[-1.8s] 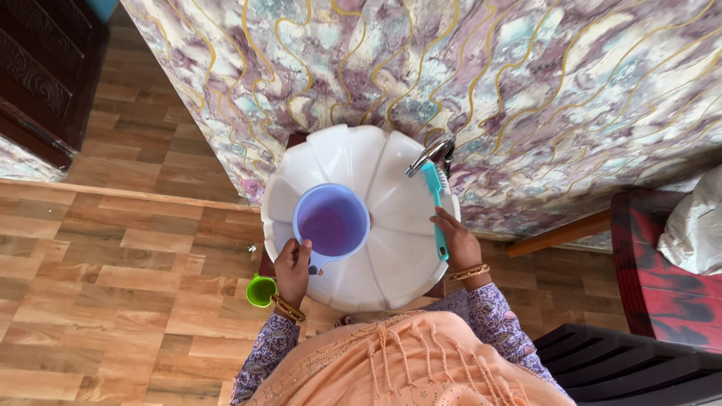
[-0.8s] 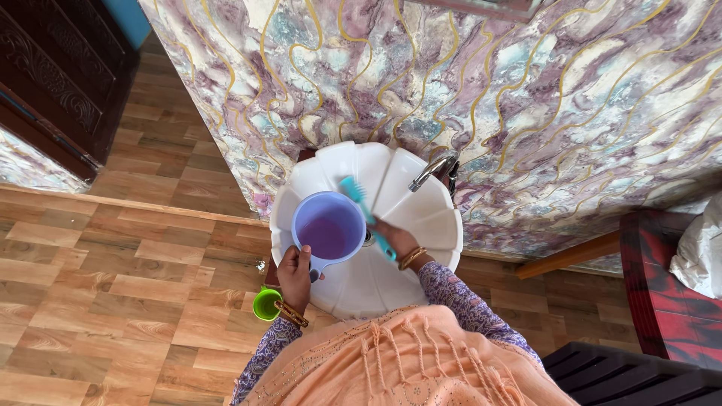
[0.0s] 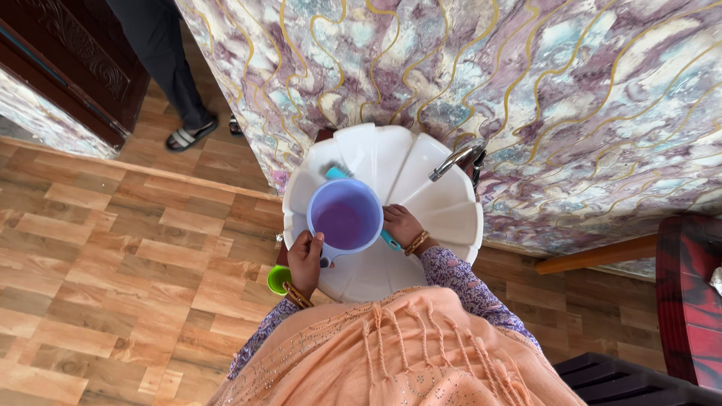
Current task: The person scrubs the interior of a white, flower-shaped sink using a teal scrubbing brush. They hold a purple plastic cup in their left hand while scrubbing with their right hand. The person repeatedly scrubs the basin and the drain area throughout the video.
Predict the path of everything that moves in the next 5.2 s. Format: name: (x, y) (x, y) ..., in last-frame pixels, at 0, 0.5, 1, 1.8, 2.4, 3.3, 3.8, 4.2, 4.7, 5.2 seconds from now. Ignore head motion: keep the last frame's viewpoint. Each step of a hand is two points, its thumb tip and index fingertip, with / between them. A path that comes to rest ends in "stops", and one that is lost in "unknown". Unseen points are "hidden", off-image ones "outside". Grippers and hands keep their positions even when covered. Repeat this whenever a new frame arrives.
teal scrubbing brush: (365, 209) (401, 191) (412, 226) (421, 272) (401, 268) (420, 284) (447, 268) (470, 240) (460, 220) (433, 225)
right hand: (385, 220)/(376, 210) (410, 217)/(395, 204) (435, 243)/(417, 231) (436, 297)/(421, 276) (417, 281)/(400, 270) (438, 300)/(423, 286) (460, 285)/(440, 267) (478, 264)/(463, 246) (466, 251)/(454, 229) (445, 244)/(428, 230)

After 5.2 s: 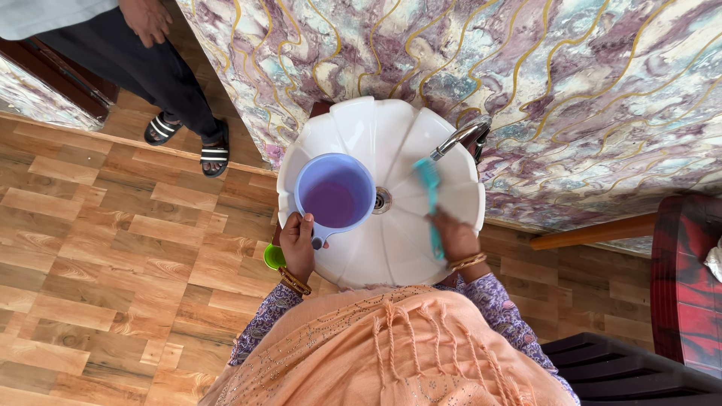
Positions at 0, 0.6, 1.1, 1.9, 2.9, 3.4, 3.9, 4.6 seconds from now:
teal scrubbing brush: (432, 208) (424, 182) (393, 177) (369, 163) (417, 184) (428, 216) (427, 227) (451, 245)
right hand: (443, 228)/(427, 213) (433, 210)/(423, 192) (402, 197)/(389, 183) (382, 185)/(372, 168) (428, 204)/(415, 188) (438, 232)/(425, 219) (444, 245)/(424, 227) (462, 267)/(445, 246)

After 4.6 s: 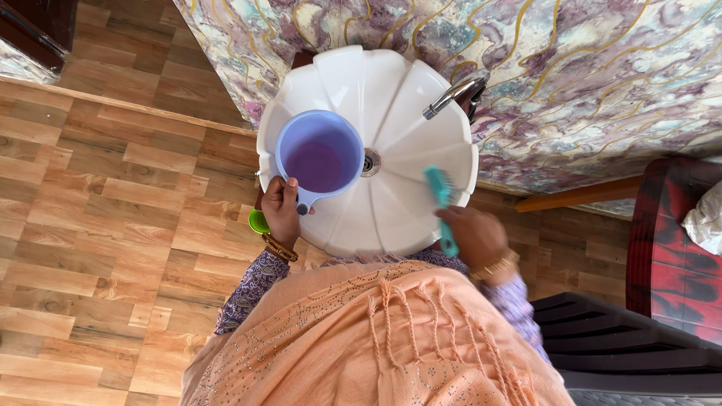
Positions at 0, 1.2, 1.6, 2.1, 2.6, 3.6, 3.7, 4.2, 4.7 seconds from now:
teal scrubbing brush: (443, 211) (407, 205) (415, 206) (408, 218) (387, 204) (386, 237) (397, 209) (444, 161) (415, 184)
right hand: (454, 233)/(437, 211) (426, 227)/(404, 207) (431, 228)/(413, 208) (426, 235)/(407, 216) (396, 227)/(384, 212) (406, 245)/(389, 233) (421, 228)/(399, 210) (443, 184)/(436, 166) (432, 197)/(420, 183)

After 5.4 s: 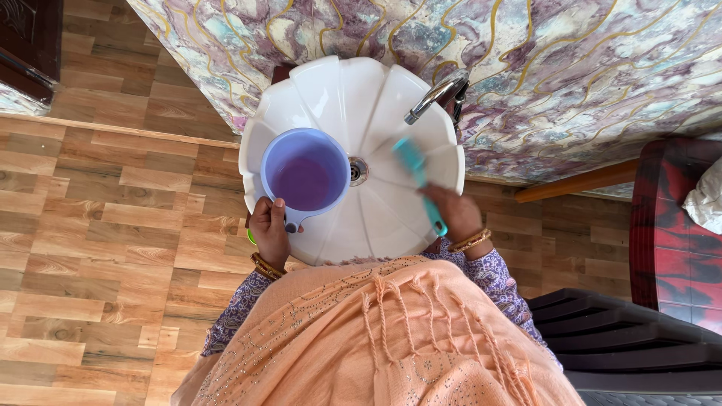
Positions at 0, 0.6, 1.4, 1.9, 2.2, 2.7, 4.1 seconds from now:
teal scrubbing brush: (423, 187) (448, 183) (440, 216) (395, 209) (426, 195) (424, 230) (387, 232)
right hand: (435, 200)/(419, 188) (454, 211)/(442, 191) (455, 238)/(437, 216) (418, 232)/(393, 209) (440, 210)/(421, 193) (444, 246)/(419, 228) (400, 254)/(387, 232)

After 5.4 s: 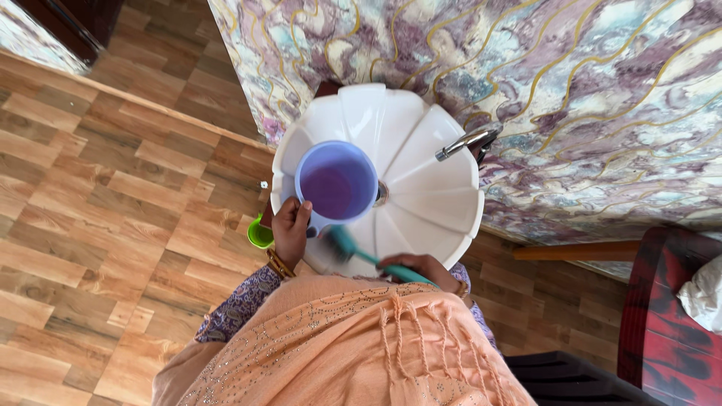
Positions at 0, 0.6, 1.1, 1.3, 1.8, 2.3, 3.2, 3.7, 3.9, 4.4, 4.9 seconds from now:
teal scrubbing brush: (380, 263) (399, 240) (415, 243) (421, 248) (416, 245) (407, 239) (476, 208) (444, 191) (409, 207) (398, 172) (397, 156)
right hand: (398, 286)/(384, 268) (397, 256)/(394, 235) (425, 255)/(414, 241) (428, 257)/(421, 246) (420, 265)/(412, 250) (413, 266)/(404, 248) (481, 229)/(469, 212) (448, 213)/(437, 201) (423, 219)/(408, 210) (405, 190)/(397, 176) (397, 181)/(390, 160)

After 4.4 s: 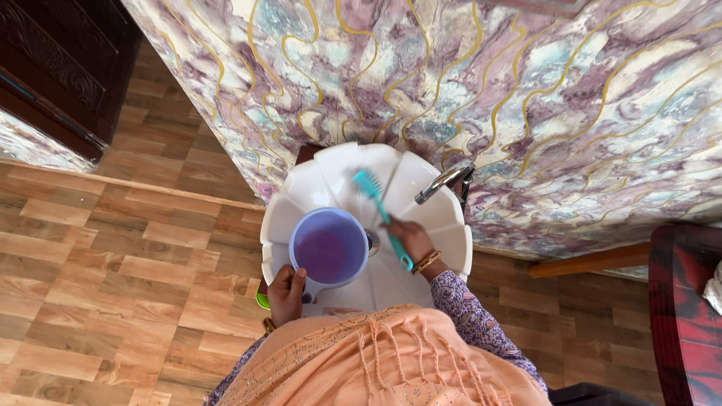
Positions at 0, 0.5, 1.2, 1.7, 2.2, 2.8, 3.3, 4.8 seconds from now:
teal scrubbing brush: (385, 218) (381, 203) (370, 209) (386, 200) (409, 225) (440, 270) (438, 283) (425, 248)
right hand: (395, 233)/(384, 222) (385, 226)/(375, 208) (381, 227)/(371, 209) (394, 217)/(382, 201) (418, 242)/(403, 231) (451, 287)/(434, 274) (449, 295)/(435, 277) (436, 265)/(418, 250)

